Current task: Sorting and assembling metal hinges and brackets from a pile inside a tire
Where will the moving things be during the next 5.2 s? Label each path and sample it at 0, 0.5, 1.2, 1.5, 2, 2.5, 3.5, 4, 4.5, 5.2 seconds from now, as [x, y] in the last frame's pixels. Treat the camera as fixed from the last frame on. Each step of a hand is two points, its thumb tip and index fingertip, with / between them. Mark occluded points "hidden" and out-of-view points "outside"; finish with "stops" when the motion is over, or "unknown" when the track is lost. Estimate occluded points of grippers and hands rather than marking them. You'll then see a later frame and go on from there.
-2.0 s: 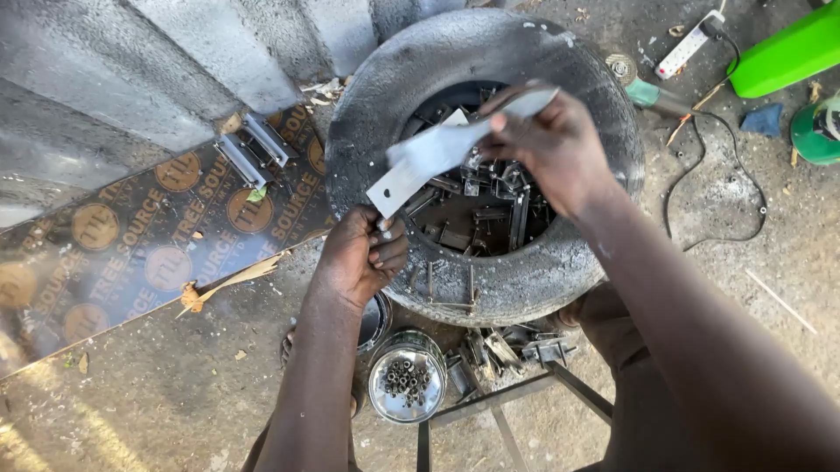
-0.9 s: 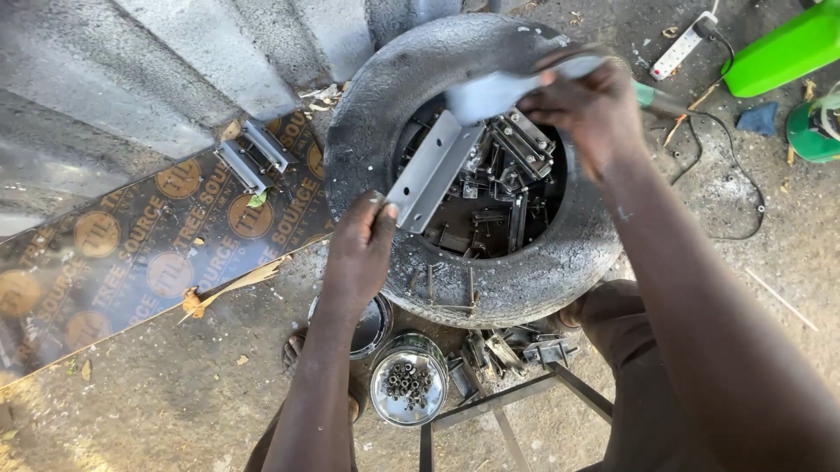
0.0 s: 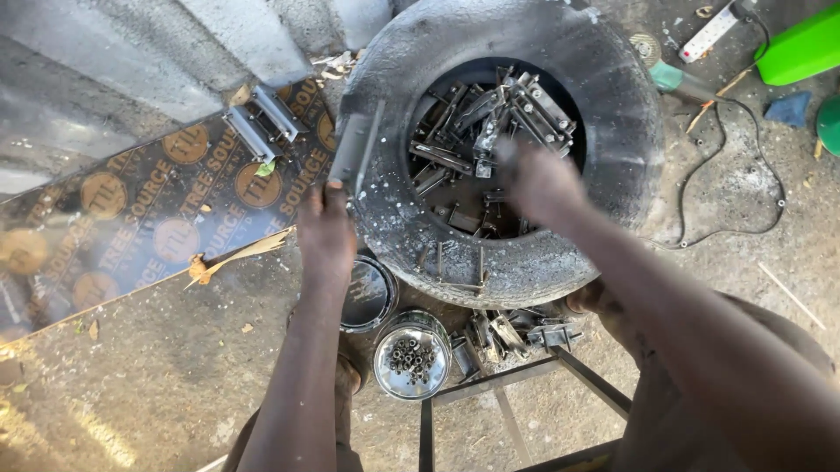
paintbrush coated in grey paint: [509, 157] [509, 170] [509, 194] [488, 192] [478, 191] [477, 191] [470, 195] [475, 195] [474, 189] [476, 185]
grey angle bracket with holes: [357, 148] [325, 137] [348, 108] [351, 108] stops
metal strap with two long bolts: [403, 262] [431, 261] [467, 120] [448, 118] [430, 120] [431, 123] [423, 127] [430, 129] [433, 124] [435, 121]
left hand: [336, 189]/[348, 205] [320, 200]/[317, 203] [363, 189]/[354, 195] [368, 190]/[359, 196] [372, 188]/[363, 194] [371, 190]/[365, 196] [363, 185]/[355, 197] [367, 186]/[360, 199] [377, 192]/[367, 204] [361, 188]/[356, 205]
right hand: [509, 189]/[518, 183] [458, 278]/[456, 271] [497, 133]/[484, 120] [468, 128]/[459, 120] [458, 128]/[448, 120] [456, 129]/[449, 122] [446, 136]/[437, 129] [453, 122]/[441, 127] [455, 117]/[443, 125] [458, 114]/[441, 86]

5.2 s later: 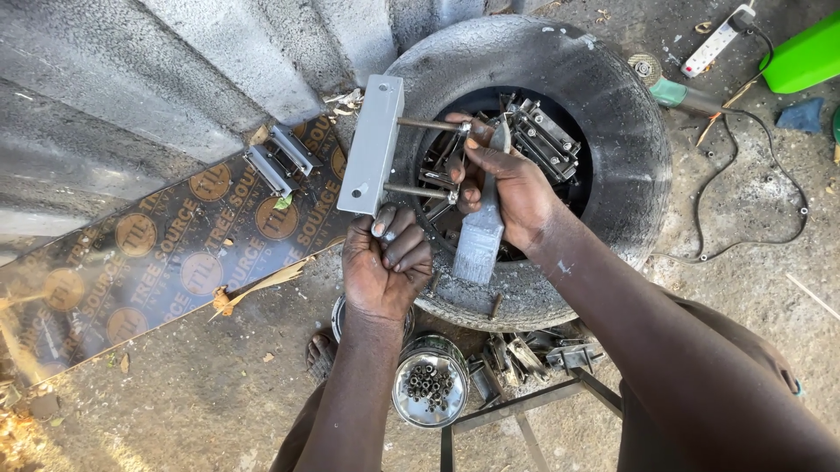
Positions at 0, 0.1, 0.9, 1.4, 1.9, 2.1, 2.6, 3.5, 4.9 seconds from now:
paintbrush coated in grey paint: [487, 210] [488, 210] [492, 205] [488, 202] [487, 206] [486, 213] [487, 209] [500, 210] [511, 213]
grey angle bracket with holes: [371, 144] [372, 145] [386, 154] [376, 145] [376, 149] [369, 148] [384, 147] [424, 156] [427, 153]
metal strap with two long bolts: [444, 160] [443, 161] [454, 161] [452, 156] [449, 157] [443, 163] [451, 157] [456, 174] [445, 163]
left hand: [377, 218]/[373, 234] [378, 217]/[374, 233] [398, 223]/[393, 243] [382, 215]/[381, 236] [382, 215]/[378, 236] [375, 217]/[374, 238] [396, 221]/[395, 240] [428, 222]/[420, 246] [424, 210]/[434, 242]
right hand: [467, 144]/[450, 119] [467, 144]/[449, 119] [474, 134]/[465, 125] [474, 135]/[453, 109] [472, 142]/[460, 134] [459, 153]/[449, 150] [468, 145]/[457, 141] [466, 163]/[469, 153] [474, 191]/[455, 159]

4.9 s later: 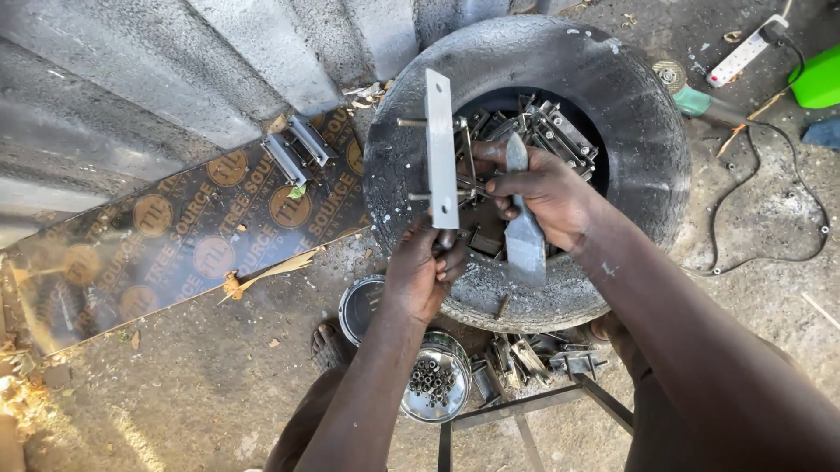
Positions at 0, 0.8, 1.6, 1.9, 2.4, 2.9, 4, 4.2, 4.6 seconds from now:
paintbrush coated in grey paint: [522, 214] [523, 214] [574, 184] [566, 183] [562, 206] [557, 214] [539, 225] [539, 225] [532, 224]
grey angle bracket with holes: [442, 149] [461, 157] [452, 172] [473, 187] [465, 192] [470, 203] [481, 222] [476, 224] [468, 218]
metal strap with two long bolts: [459, 160] [436, 164] [431, 164] [450, 172] [445, 202] [450, 208] [486, 263] stops
left hand: [436, 206]/[444, 238] [441, 215]/[434, 221] [418, 215]/[414, 222] [433, 219]/[423, 231] [417, 215]/[402, 227] [420, 214]/[407, 237] [499, 288]/[469, 213] [499, 286]/[467, 217] [492, 271]/[463, 218]
right hand: [487, 190]/[470, 157] [451, 206]/[471, 204] [494, 161]/[525, 147] [498, 171]/[514, 160] [501, 196]/[509, 187] [498, 206]/[509, 202] [493, 225]/[495, 217] [480, 226]/[488, 216] [472, 228]/[481, 218]

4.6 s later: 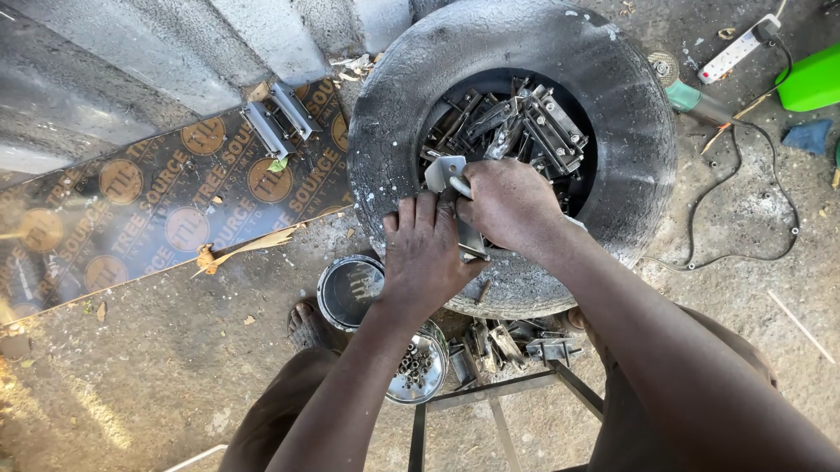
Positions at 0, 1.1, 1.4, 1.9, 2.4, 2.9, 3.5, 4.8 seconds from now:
paintbrush coated in grey paint: [518, 208] [370, 284] [360, 281] [357, 286] [362, 275] [425, 199] [410, 174] [406, 149]
grey angle bracket with holes: [454, 199] [217, 215] [204, 209] [170, 217] [213, 199] [247, 173] [278, 160] [290, 158]
metal strap with two long bolts: [469, 246] hidden hidden hidden [212, 198] [247, 173] [278, 164] [288, 185]
left hand: [475, 255]/[449, 199] [250, 210]/[147, 208] [235, 203]/[130, 206] [199, 207]/[98, 215] [276, 199]/[158, 200] [302, 187]/[202, 169] [329, 185]/[233, 160] [239, 165]/[274, 196]
right hand: [457, 210]/[468, 200] [382, 284]/[375, 277] [360, 284]/[359, 278] [361, 286]/[360, 282] [371, 270]/[370, 273] [445, 183]/[440, 186] [426, 159]/[425, 162] [415, 141]/[420, 147]

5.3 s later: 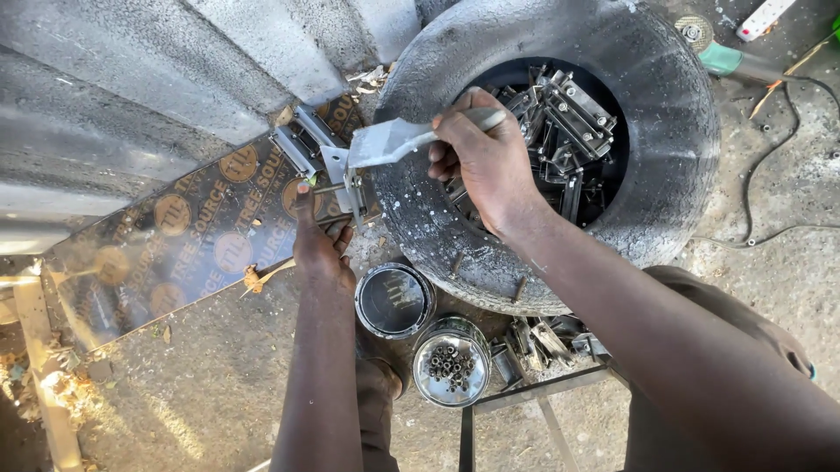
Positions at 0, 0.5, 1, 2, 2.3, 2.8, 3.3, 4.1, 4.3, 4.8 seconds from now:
paintbrush coated in grey paint: [423, 135] [414, 150] [403, 135] [434, 128] [427, 136] [408, 141] [421, 152] [402, 178] [420, 140] [468, 98]
grey angle bracket with holes: [343, 177] [347, 176] [350, 180] [349, 175] [346, 175] [344, 178] [333, 174] [311, 175] [329, 176] [353, 182]
metal strap with two long bolts: [340, 201] [344, 197] [343, 198] [344, 196] [343, 196] [339, 195] [337, 192] [317, 193] [332, 193] [330, 192]
left hand: [300, 189]/[320, 208] [301, 190]/[338, 210] [306, 193]/[343, 204] [312, 181]/[338, 205] [308, 186]/[335, 206] [299, 190]/[342, 205] [286, 194]/[343, 207] [260, 198]/[330, 206] [294, 191]/[325, 199] [330, 175]/[317, 201]
right hand: [438, 122]/[437, 128] [423, 142]/[419, 142] [424, 131]/[421, 131] [451, 119]/[445, 123] [444, 126]/[440, 130] [428, 132]/[420, 135] [427, 148]/[423, 149] [411, 177]/[402, 177] [432, 137]/[427, 133] [495, 85]/[493, 84]

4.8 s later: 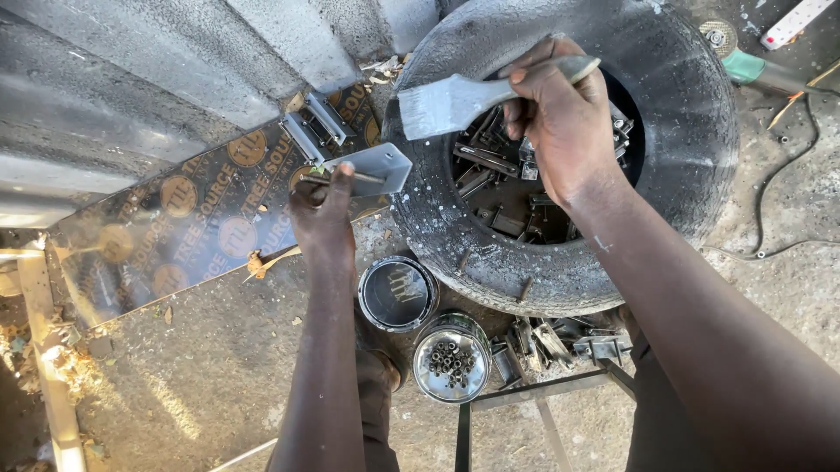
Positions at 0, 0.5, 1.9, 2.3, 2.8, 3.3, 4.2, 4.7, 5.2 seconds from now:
paintbrush coated in grey paint: [493, 93] [425, 163] [446, 162] [499, 112] [414, 189] [459, 155] [527, 180] [514, 188] [495, 186]
grey angle bracket with holes: [367, 172] [362, 182] [334, 178] [350, 175] [369, 194] [354, 189] [362, 186] [365, 204] [372, 220]
metal strap with two long bolts: [344, 181] [347, 177] [324, 178] [335, 189] [367, 210] [338, 199] [338, 186] [374, 219] [377, 240]
metal strap with two long bolts: [492, 283] [492, 283] [492, 283] [492, 283] [492, 283] [492, 283] [468, 137] [451, 161] [432, 165]
left hand: [346, 164]/[330, 189] [385, 174]/[314, 178] [374, 171]/[282, 179] [311, 164]/[321, 188] [316, 160]/[362, 193] [315, 174]/[316, 190] [312, 176]/[314, 184] [323, 169]/[355, 188] [338, 185]/[369, 184]
right hand: [522, 80]/[521, 80] [437, 167]/[425, 162] [456, 147]/[452, 153] [476, 117]/[469, 132] [365, 240]/[388, 177] [431, 183]/[436, 161] [483, 161]/[477, 157] [477, 137]/[455, 170] [454, 137]/[438, 176]

